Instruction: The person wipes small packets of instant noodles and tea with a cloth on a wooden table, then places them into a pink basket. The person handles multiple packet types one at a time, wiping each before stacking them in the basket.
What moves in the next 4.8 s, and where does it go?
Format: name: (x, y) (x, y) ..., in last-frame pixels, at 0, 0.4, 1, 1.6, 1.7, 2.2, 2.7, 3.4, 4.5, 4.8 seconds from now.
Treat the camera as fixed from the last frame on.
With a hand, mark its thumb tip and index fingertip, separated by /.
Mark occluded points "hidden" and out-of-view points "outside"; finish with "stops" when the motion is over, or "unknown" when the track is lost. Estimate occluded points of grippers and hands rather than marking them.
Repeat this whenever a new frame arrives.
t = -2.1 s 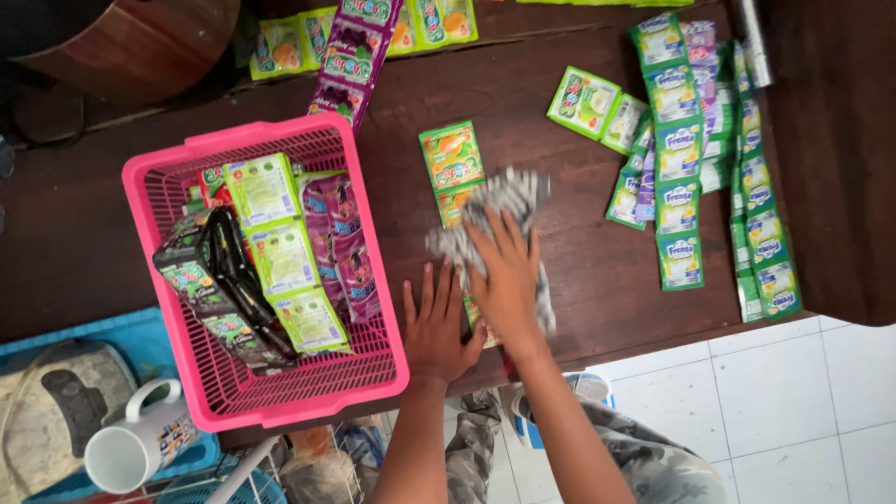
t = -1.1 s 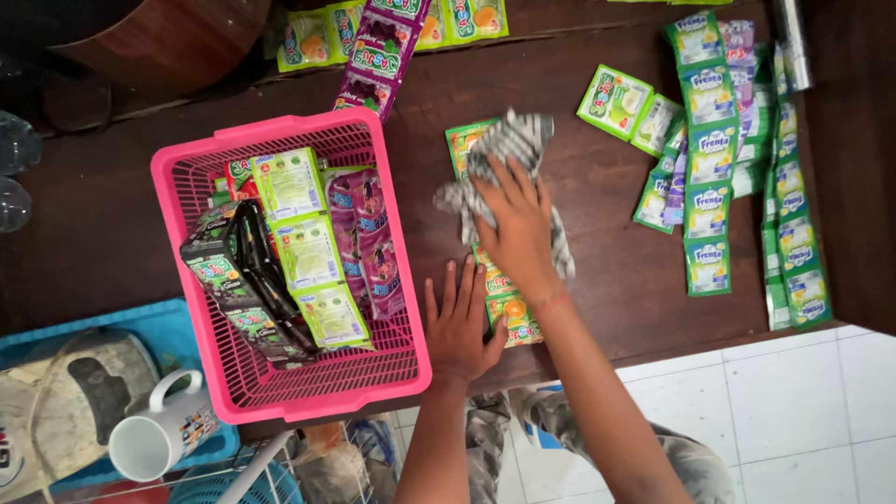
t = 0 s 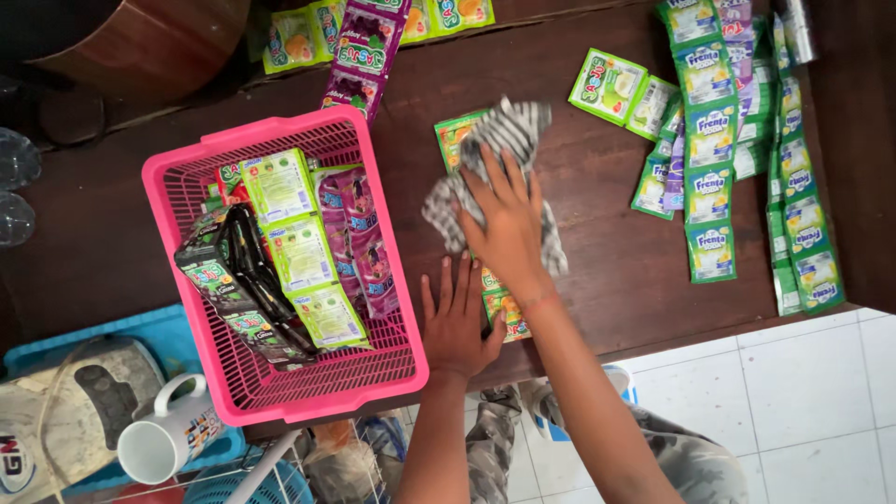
black-and-white checkered cloth: (496, 179) (529, 284) (502, 205) (512, 237) (491, 245) (491, 245) (491, 245) (491, 245) (692, 178) (698, 178)
green Jasjus sachet strip with orange pictures: (486, 252) (486, 252) (486, 252) (486, 252) (486, 252) (483, 238) (412, 242) (312, 259) stops
right hand: (457, 206)/(463, 167) (500, 318)/(507, 282) (477, 242)/(484, 200) (532, 241)/(578, 196) (487, 239)/(515, 211) (500, 218)/(518, 215) (448, 324)/(462, 293) (430, 278)/(430, 253) (681, 196)/(746, 164) (702, 199)/(741, 166)

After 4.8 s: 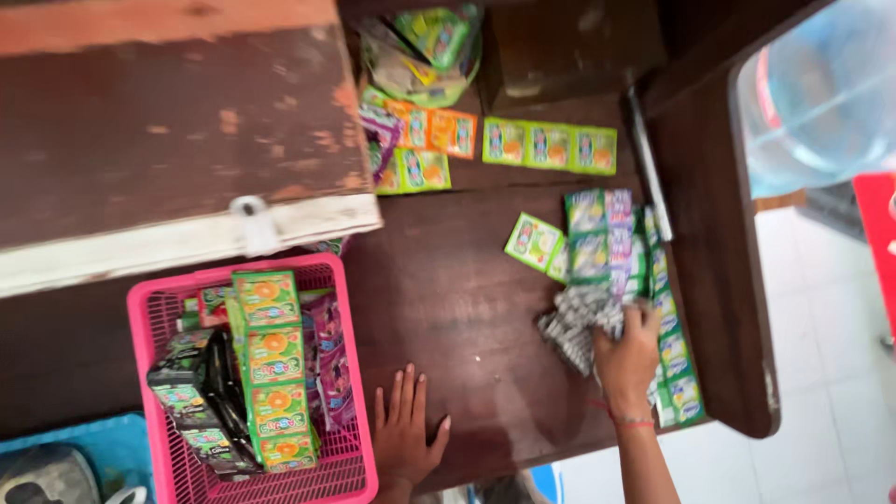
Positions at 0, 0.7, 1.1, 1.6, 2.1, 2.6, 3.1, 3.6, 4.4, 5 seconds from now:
black-and-white checkered cloth: (582, 322) outside outside outside hidden outside hidden outside (550, 497) (478, 313)
green Frenta sachet strip: (589, 259) outside (658, 419) outside outside hidden hidden outside (459, 375) (452, 385)
left hand: (446, 419)/(418, 375) (431, 416)/(406, 383) (523, 452)/(560, 416) outside outside outside unknown
right hand: (597, 325)/(622, 302) outside outside outside outside outside outside (644, 478)/(614, 413) (554, 449)/(549, 428) (489, 259)/(474, 260)

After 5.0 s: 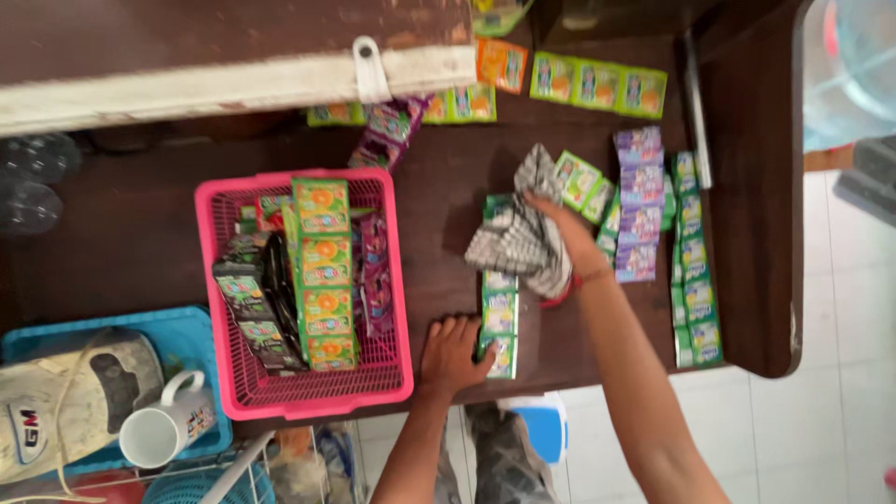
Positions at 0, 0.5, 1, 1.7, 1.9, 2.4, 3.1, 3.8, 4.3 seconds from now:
black-and-white checkered cloth: (525, 235) (524, 221) (491, 287) (507, 277) (516, 256) (519, 315) (521, 209) (505, 204) (554, 322)
green Frenta sachet strip: (500, 290) (494, 267) (503, 239) (507, 252) stops
left hand: (495, 347)/(478, 321) (500, 346)/(489, 306) (499, 348)/(490, 313) (504, 347)/(491, 319) (508, 344)/(492, 304) (500, 356)/(483, 295) stops
right hand: (532, 199)/(516, 201) (536, 184)/(526, 181) (494, 316)/(494, 268) (491, 310)/(509, 255) (497, 290)/(509, 233) (509, 349)/(510, 300) (516, 248)/(518, 202) (492, 237)/(485, 193) (535, 342)/(547, 303)

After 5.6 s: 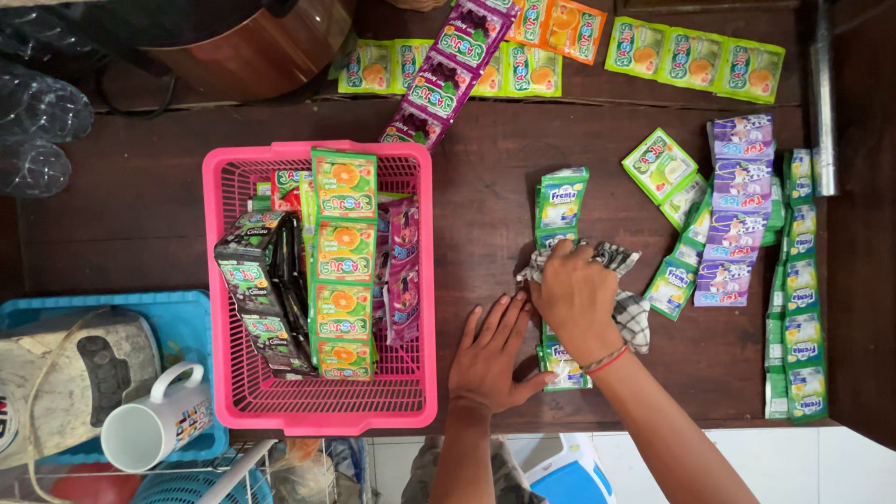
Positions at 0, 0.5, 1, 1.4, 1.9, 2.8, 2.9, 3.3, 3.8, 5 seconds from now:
black-and-white checkered cloth: (602, 280) (624, 286) (645, 316) (607, 274) (648, 309) (608, 379) (608, 383) (617, 454) outside (600, 202)
green Frenta sachet strip: (561, 245) (551, 280) (578, 275) (579, 280) (583, 263) (590, 278) (580, 284) (595, 312) (597, 301) (596, 301)
left hand: (554, 376)/(523, 304) (552, 384)/(523, 304) (555, 391)/(511, 294) (553, 402)/(523, 308) (531, 348)/(524, 311) (557, 415)/(565, 340) (551, 401)/(556, 345) (521, 379)/(533, 361) (580, 412)/(582, 384) (575, 392)/(570, 336)
right hand: (535, 274)/(566, 259) (554, 259)/(567, 259) (644, 298)/(651, 279) (600, 253)/(602, 246) (645, 300)/(656, 254) (589, 396)/(597, 359) (596, 401)/(602, 346) (590, 458)/(579, 419) outside/(614, 465) (570, 234)/(582, 176)

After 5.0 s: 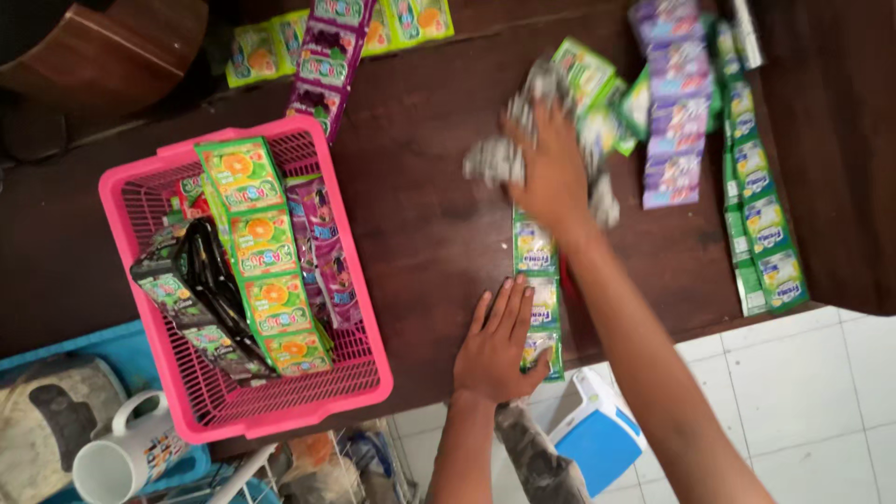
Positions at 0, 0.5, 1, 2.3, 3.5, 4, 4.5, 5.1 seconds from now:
black-and-white checkered cloth: (532, 143) (554, 284) (553, 117) (582, 386) (606, 314) (691, 284) stops
green Frenta sachet strip: (536, 255) (536, 255) (536, 255) (536, 255) (536, 255) (536, 255) (555, 266) (582, 398)
left hand: (544, 347)/(528, 290) (544, 354)/(531, 300) (540, 350)/(522, 293) (529, 340)/(524, 290) (530, 338)/(520, 285) (526, 340)/(521, 290) (527, 348)/(516, 295) outside/(454, 427)
right hand: (511, 184)/(506, 118) (527, 314)/(518, 251) (549, 164)/(541, 99) (573, 432)/(572, 386) (593, 339)/(599, 292) (537, 295)/(565, 239) (546, 276)/(558, 266) (565, 406)/(564, 376)

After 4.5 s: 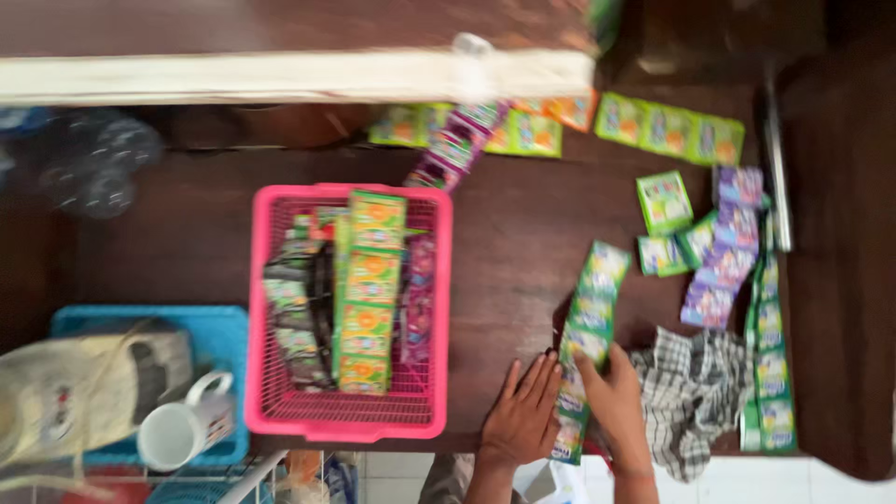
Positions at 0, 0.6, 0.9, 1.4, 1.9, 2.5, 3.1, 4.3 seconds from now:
black-and-white checkered cloth: (689, 395) (689, 395) (689, 395) (689, 395) (689, 395) (689, 395) (687, 437) (837, 477)
green Frenta sachet strip: (585, 350) (588, 472) outside outside (336, 298) (362, 287) (351, 284) (351, 284)
green Frenta sachet strip: (769, 336) (769, 336) (769, 336) (769, 336) (769, 336) (769, 336) (769, 336) (573, 318)
left hand: (553, 413)/(554, 367) outside/(503, 462) outside outside (328, 374)/(317, 348) (426, 381)/(385, 336) (704, 423)/(683, 399) (583, 373)/(571, 355)
right hand: (579, 356)/(588, 351) (577, 472)/(580, 446) outside outside outside (794, 501)/(820, 458) (743, 439)/(736, 394) outside

